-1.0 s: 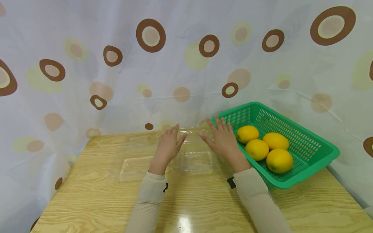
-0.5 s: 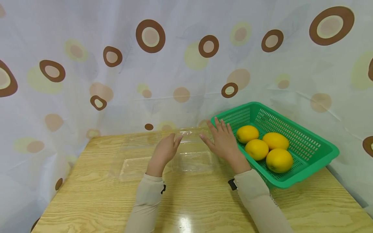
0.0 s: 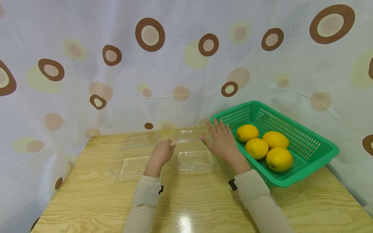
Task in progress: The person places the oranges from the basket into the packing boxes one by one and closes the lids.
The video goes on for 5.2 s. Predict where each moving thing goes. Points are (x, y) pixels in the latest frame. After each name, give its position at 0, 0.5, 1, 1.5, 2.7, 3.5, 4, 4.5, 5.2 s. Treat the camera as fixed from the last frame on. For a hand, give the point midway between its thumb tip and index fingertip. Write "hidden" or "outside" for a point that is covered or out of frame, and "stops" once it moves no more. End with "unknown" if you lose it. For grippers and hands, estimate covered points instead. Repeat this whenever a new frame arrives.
left hand: (179, 144) (177, 149) stops

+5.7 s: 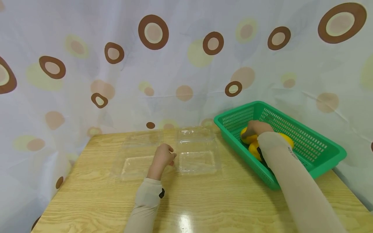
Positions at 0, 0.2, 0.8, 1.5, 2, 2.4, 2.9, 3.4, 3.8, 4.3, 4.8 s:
yellow-orange citrus fruit: (249, 135) (249, 135) (249, 135) (249, 135) (247, 132) (247, 129) (243, 126) (240, 122) (239, 118) (239, 116) (235, 116)
right hand: (248, 132) (248, 134) (247, 132) (246, 132) (244, 128) (242, 126) (240, 122) (238, 119) (237, 115) (237, 112) (232, 111)

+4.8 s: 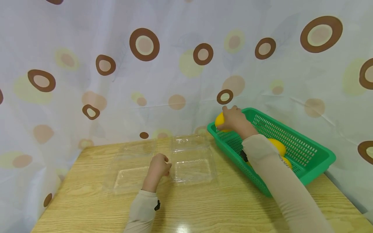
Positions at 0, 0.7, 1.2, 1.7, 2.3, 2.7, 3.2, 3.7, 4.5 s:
yellow-orange citrus fruit: (224, 123) (217, 124) (213, 126) (207, 127) (202, 132) (198, 137) (193, 144) (188, 152) (184, 161)
right hand: (224, 118) (217, 120) (213, 122) (207, 124) (202, 130) (198, 135) (194, 142) (191, 150) (186, 159)

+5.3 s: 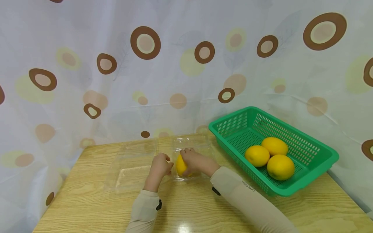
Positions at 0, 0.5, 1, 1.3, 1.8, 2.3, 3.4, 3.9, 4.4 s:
right hand: (186, 163) (184, 164) (184, 164) (185, 163) (184, 155) (190, 142) (226, 132) (242, 141) (253, 155)

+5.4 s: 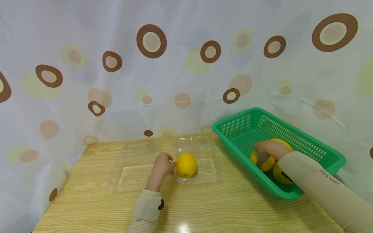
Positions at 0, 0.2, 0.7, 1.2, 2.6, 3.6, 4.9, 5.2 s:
yellow-orange citrus fruit: (262, 160) (262, 161) (262, 161) (261, 159) (251, 143) (239, 135) (218, 139) (213, 142)

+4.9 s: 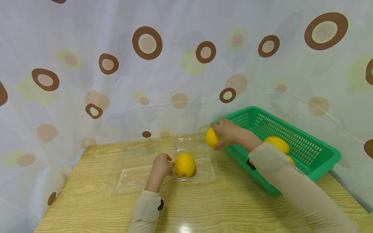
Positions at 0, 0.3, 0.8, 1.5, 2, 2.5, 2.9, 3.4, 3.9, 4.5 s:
yellow-orange citrus fruit: (215, 138) (210, 142) (205, 150) (203, 160) (204, 163) stops
left hand: (178, 160) (178, 160) (178, 160) (178, 160) (178, 160) (178, 159) (178, 159) (178, 160) (176, 157) (176, 147)
right hand: (216, 137) (212, 140) (206, 149) (205, 158) (205, 161) (205, 161) (205, 161) (204, 161) (203, 150) (211, 146)

